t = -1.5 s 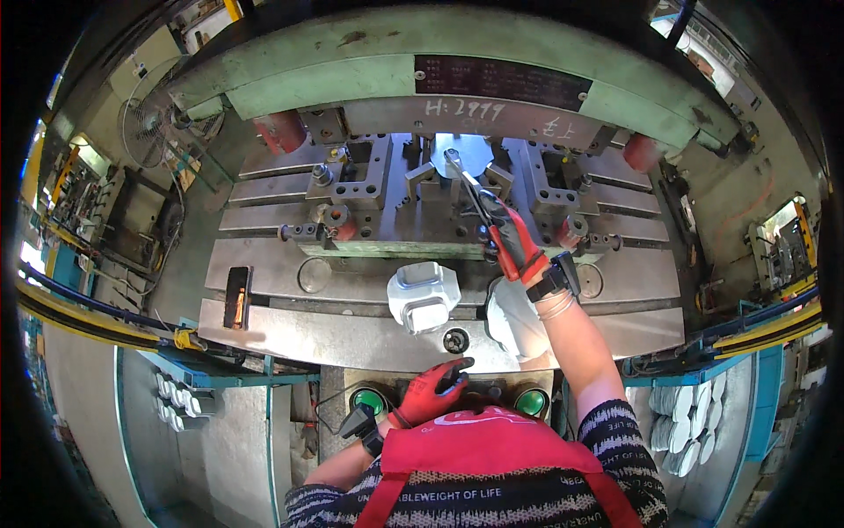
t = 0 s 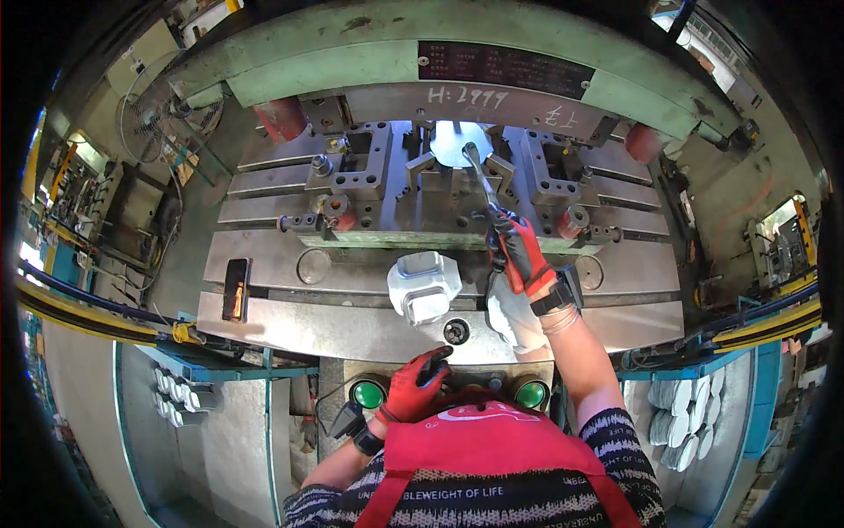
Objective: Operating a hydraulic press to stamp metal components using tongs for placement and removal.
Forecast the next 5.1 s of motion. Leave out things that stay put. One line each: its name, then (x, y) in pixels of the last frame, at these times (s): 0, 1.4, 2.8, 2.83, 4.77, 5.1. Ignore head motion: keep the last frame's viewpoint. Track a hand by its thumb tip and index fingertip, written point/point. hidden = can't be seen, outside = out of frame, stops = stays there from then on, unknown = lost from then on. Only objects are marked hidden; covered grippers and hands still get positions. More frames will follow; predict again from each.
metal tongs with red handle: (487, 191) (558, 389) hidden hidden hidden hidden
sheet metal workpiece: (460, 145) (451, 150) (455, 156) (455, 156) (476, 262) (473, 291)
stack of stamped metal parts: (425, 288) (425, 288) (425, 288) (425, 288) (435, 308) (413, 360)
left hand: (442, 373)/(444, 351) (362, 396)/(342, 387) (451, 158)/(451, 139) (450, 158)/(450, 142) (414, 287)/(430, 279) (404, 349)/(403, 316)
right hand: (498, 212)/(486, 216) (530, 404)/(541, 399) (534, 408)/(541, 402) (536, 409)/(542, 403) unknown

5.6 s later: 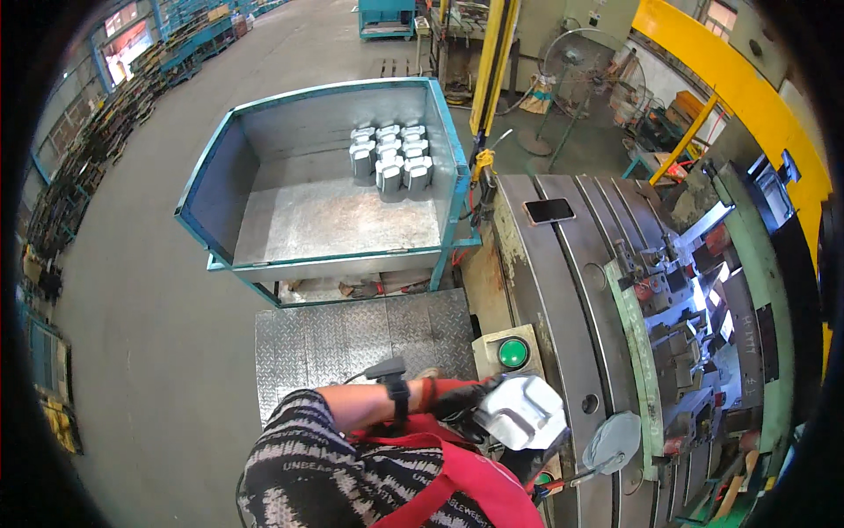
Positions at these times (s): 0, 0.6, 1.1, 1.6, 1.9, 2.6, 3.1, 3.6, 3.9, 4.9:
sheet metal workpiece: (525, 412) (319, 320) (292, 237) (301, 149) (326, 144) (353, 170) (355, 177) (364, 162) (364, 178) (361, 173)
stack of stamped metal parts: (517, 416) (356, 327) (319, 256) (314, 187) (334, 173) (358, 188) (358, 192) (367, 175) (369, 186) (362, 180)
left hand: (495, 386)/(509, 398) (351, 320)/(359, 322) (328, 253)/(333, 242) (328, 196)/(337, 193) (345, 183)/(351, 179) (344, 195)/(359, 193) (344, 197)/(348, 209) (370, 194)/(374, 191) (365, 204)/(358, 216) (326, 292)/(325, 306)

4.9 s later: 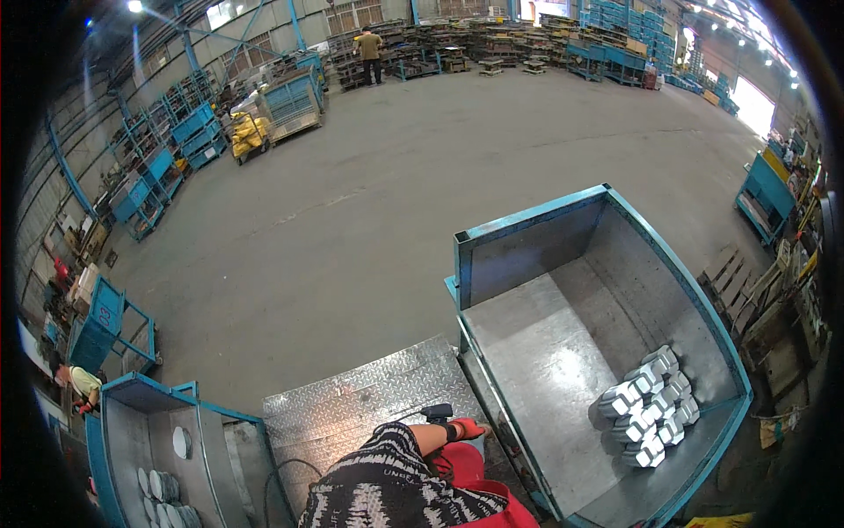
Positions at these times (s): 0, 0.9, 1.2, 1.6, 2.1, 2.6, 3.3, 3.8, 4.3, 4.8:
left hand: (485, 432)/(473, 430) (453, 513)/(450, 513) outside outside outside unknown
right hand: (631, 523)/(646, 524) outside outside outside outside unknown

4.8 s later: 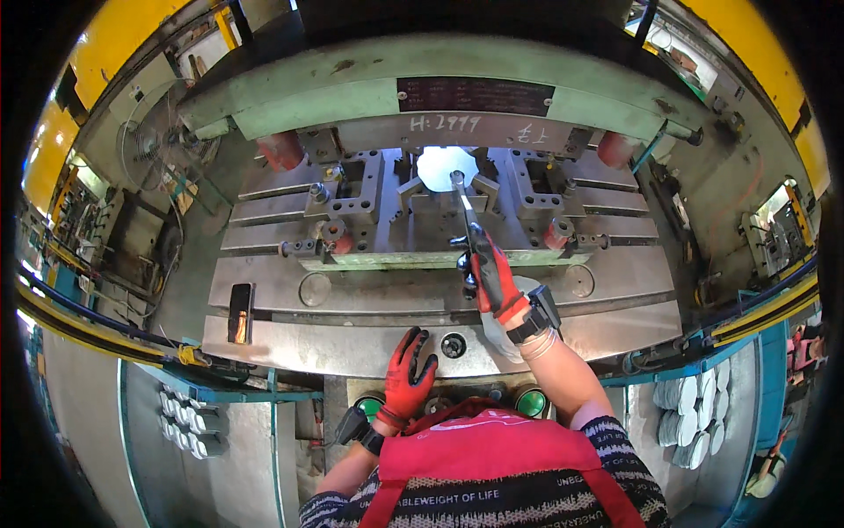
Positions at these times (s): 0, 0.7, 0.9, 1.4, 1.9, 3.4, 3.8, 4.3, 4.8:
metal tongs with red handle: (468, 214) (487, 232) (546, 280) (475, 217) (483, 224) (557, 389) (557, 389) hidden hidden
left hand: (433, 364)/(423, 336) (396, 362)/(383, 339) (337, 373)/(323, 356) (348, 384)/(340, 368) (327, 383)/(319, 369) (423, 345)/(414, 345) (419, 347)/(409, 350) (329, 360)/(320, 360) (435, 184)/(432, 158)
right hand: (480, 233)/(459, 246) (497, 266)/(480, 271) (543, 316)/(523, 316) (485, 230)/(468, 242) (490, 247)/(476, 255) (514, 393)/(528, 399) (515, 394)/(529, 398) (533, 403)/(536, 397) (552, 412)/(548, 413)

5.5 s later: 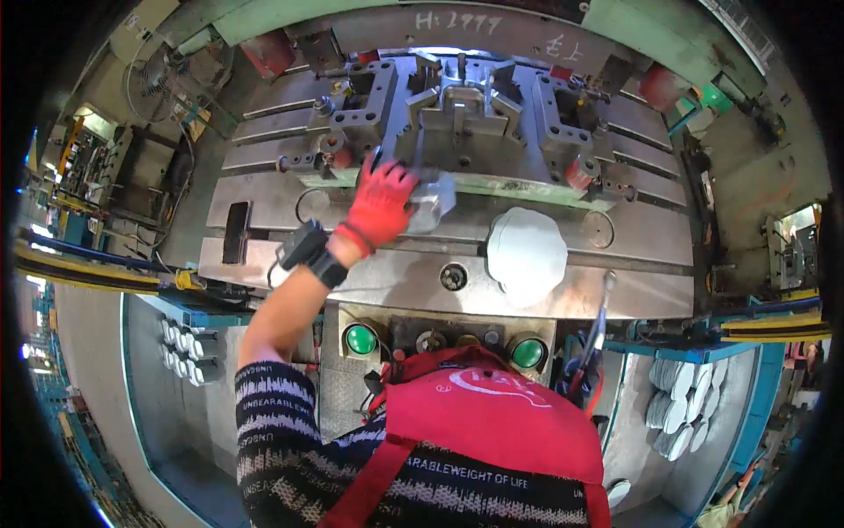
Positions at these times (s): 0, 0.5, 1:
metal tongs with red handle: (599, 325) (550, 326) (538, 314)
sheet metal workpiece: (426, 199) (391, 243) (398, 242)
left hand: (410, 202)/(417, 176) (431, 281)/(444, 248) (493, 326)/(513, 297)
right hand: (587, 369)/(586, 357) (554, 358)/(537, 352) (545, 346)/(529, 344)

